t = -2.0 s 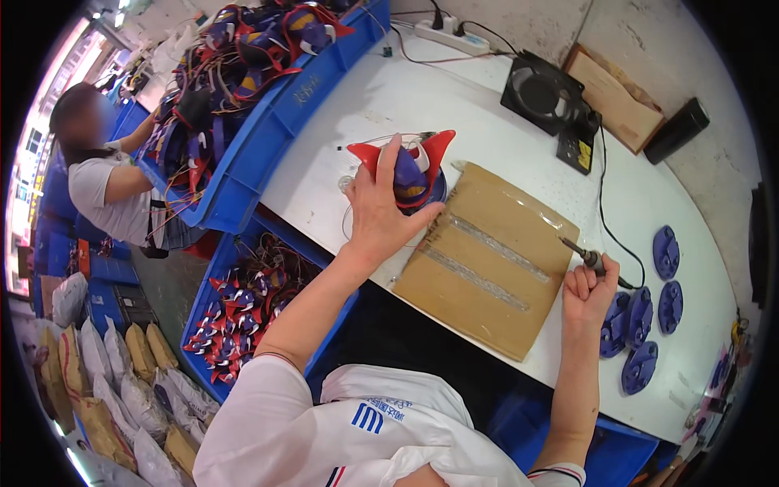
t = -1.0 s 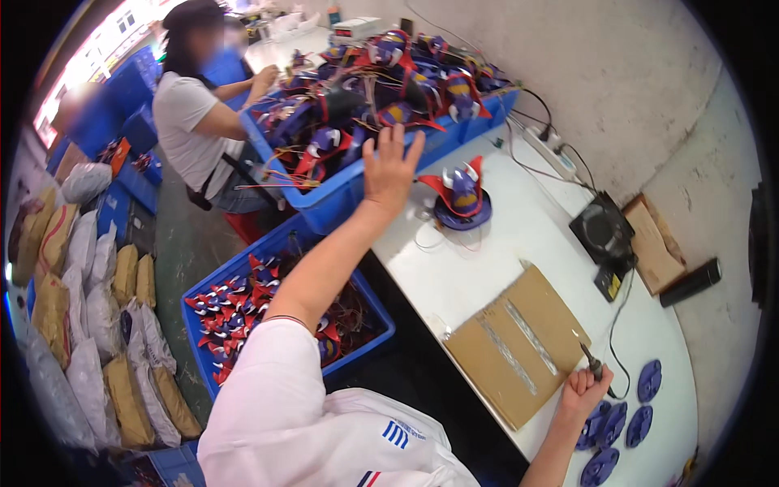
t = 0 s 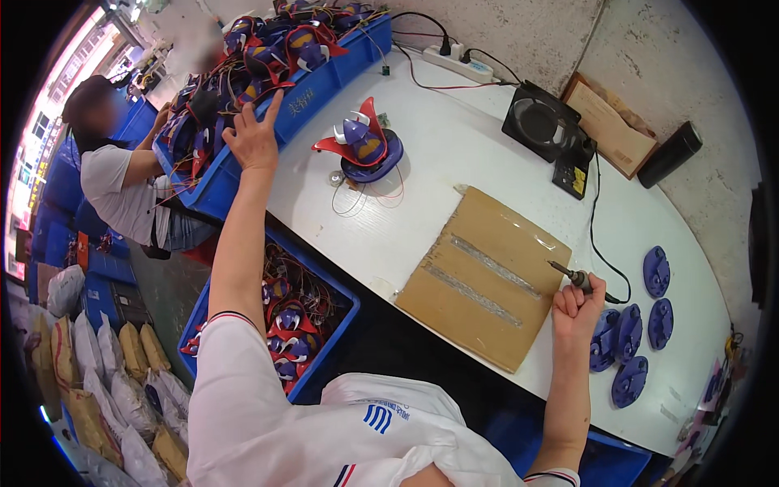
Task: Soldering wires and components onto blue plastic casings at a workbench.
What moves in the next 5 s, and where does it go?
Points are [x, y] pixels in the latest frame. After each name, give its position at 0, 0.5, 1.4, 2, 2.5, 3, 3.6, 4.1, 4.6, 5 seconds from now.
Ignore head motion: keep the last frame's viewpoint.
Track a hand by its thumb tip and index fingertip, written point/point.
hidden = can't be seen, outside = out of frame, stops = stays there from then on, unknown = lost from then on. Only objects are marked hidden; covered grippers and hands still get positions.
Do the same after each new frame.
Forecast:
soldering iron: [579, 280] [580, 278] [578, 286] [677, 244] [693, 270] [599, 270] [592, 271] stops
purple and red toy figure on a round base: [364, 146] [364, 146] [368, 76] [364, 90] stops
round blue plastic casing: [628, 332] [628, 332] [628, 332] [614, 330] [618, 296] [482, 253] [482, 253] [484, 252] [484, 234] [465, 253]
left hand: [257, 123]/[277, 90] [368, 155]/[335, 117] [378, 98]/[372, 74] [606, 355]/[623, 300] [607, 327]/[615, 281] [490, 287]/[478, 223] [480, 289]/[482, 220] [484, 280]/[493, 219] [499, 264]/[470, 200] [450, 292]/[472, 219]
right hand: [593, 272]/[586, 278] [593, 273]/[587, 276] [590, 277]/[584, 282] [685, 246]/[678, 251] [696, 266]/[690, 262] [613, 265]/[605, 264] [605, 267]/[597, 267] stops

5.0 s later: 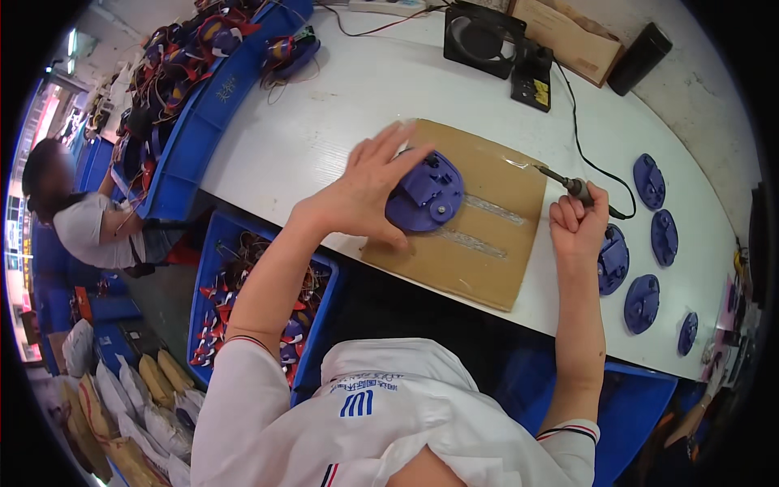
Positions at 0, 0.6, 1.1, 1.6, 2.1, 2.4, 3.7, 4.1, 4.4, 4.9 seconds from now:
round blue plastic casing: [424, 191] [438, 196] [441, 187] [437, 202] stops
purple and red toy figure with wires: hidden hidden hidden hidden [225, 274] [149, 234] [260, 164] stops
left hand: [418, 238]/[424, 152] [431, 230]/[421, 158] [461, 231]/[425, 156] [290, 225]/[276, 214] [237, 273]/[227, 273] [120, 221]/[154, 190] [457, 243]/[477, 216] [469, 214]/[474, 208] [439, 167]/[436, 166] [299, 147]/[306, 148]

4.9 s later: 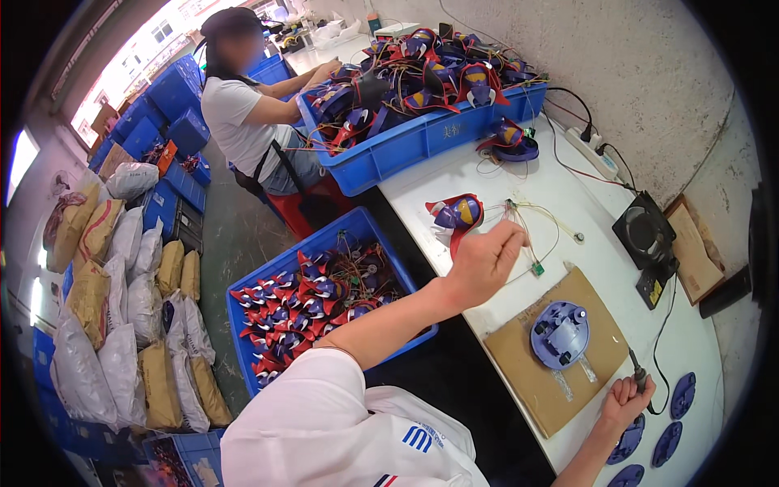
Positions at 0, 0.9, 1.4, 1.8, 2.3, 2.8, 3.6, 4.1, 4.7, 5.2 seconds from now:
soldering iron: [640, 375] [638, 372] [642, 375] [643, 382] [643, 383] [640, 374] [638, 381] [621, 366] [611, 359] [611, 360]
left hand: [517, 239]/[521, 243] [504, 284]/[512, 280] [549, 355]/[564, 352] [503, 302]/[513, 297] [566, 381]/[575, 380] [534, 324]/[543, 320] [502, 208]/[508, 208] [546, 302]/[557, 295] [555, 331]/[557, 331] [552, 331]/[553, 333]
right hand: [650, 376]/[645, 375] [649, 372]/[642, 368] [652, 374]/[644, 372] [653, 382]/[646, 380] [652, 381]/[644, 383] [651, 375]/[646, 376] [649, 378]/[643, 382] [636, 365]/[629, 362] [628, 358]/[620, 356] unknown

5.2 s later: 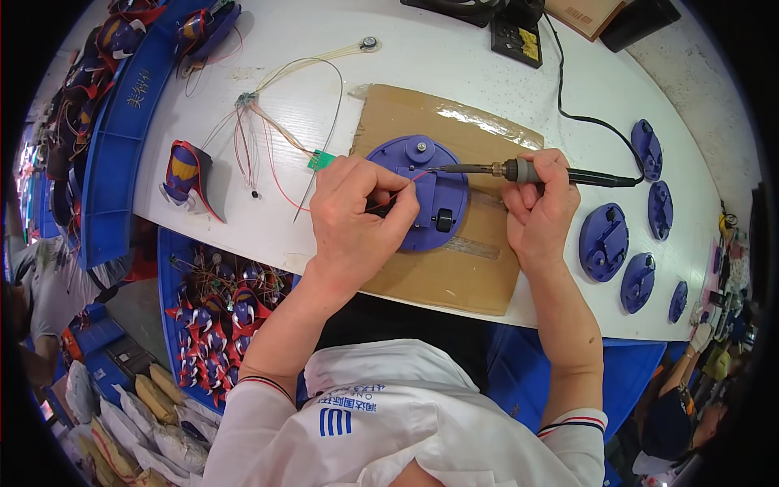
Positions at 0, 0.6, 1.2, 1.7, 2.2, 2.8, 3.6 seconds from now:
soldering iron: [520, 170] [520, 171] [520, 170] [520, 170] [529, 169] [540, 165] [505, 203]

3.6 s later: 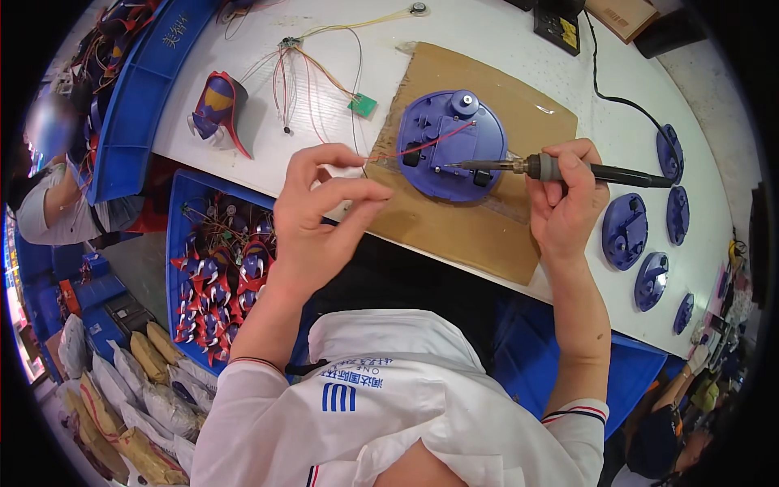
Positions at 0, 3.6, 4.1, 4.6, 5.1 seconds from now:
soldering iron: [542, 167] [535, 166] [541, 165] [591, 151] [602, 150]
round blue plastic casing: [452, 146] [452, 146] [452, 146] [454, 146] [334, 67]
left hand: [370, 197]/[376, 188] [418, 179]/[418, 186] [418, 179]/[418, 186] [457, 177]/[445, 106] [347, 101]/[323, 66]
right hand: [568, 150]/[552, 155] [556, 150]/[542, 154] [565, 148]/[548, 152] [612, 145]/[593, 140] [621, 147]/[609, 142]

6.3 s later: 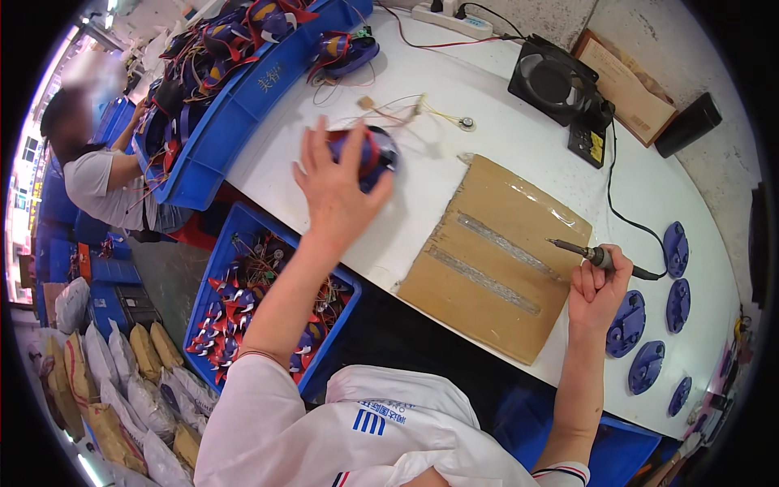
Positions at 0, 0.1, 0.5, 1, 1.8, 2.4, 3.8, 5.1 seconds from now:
soldering iron: [598, 257] [598, 257] [617, 220] [679, 241] [620, 253] [619, 253] [626, 242] [622, 249]
round blue plastic casing: [372, 158] [337, 135] [309, 110] [309, 110] [309, 110] [309, 110] [309, 110] hidden
purple and red toy figure with wires: [351, 149] [319, 129] [309, 98] [309, 98] [309, 98] [309, 98] hidden hidden
round blue plastic casing: [626, 323] [626, 323] [626, 323] [585, 294] [487, 265] [478, 239] [495, 264] [495, 264]
purple and red toy figure with wires: hidden hidden hidden hidden hidden hidden [305, 279] [393, 89]
left hand: [389, 178]/[373, 129] [355, 145]/[332, 103] [539, 235]/[549, 190] [569, 323]/[591, 285] [476, 297]/[503, 240] [472, 272]/[463, 203] [316, 284]/[296, 274] [402, 119]/[430, 43]
right hand: [616, 249]/[605, 248] [617, 250]/[606, 249] [635, 215]/[624, 221] [693, 239]/[684, 245] [636, 250]/[627, 249] [633, 251]/[625, 250] [631, 237]/[625, 242] [634, 247]/[625, 251]

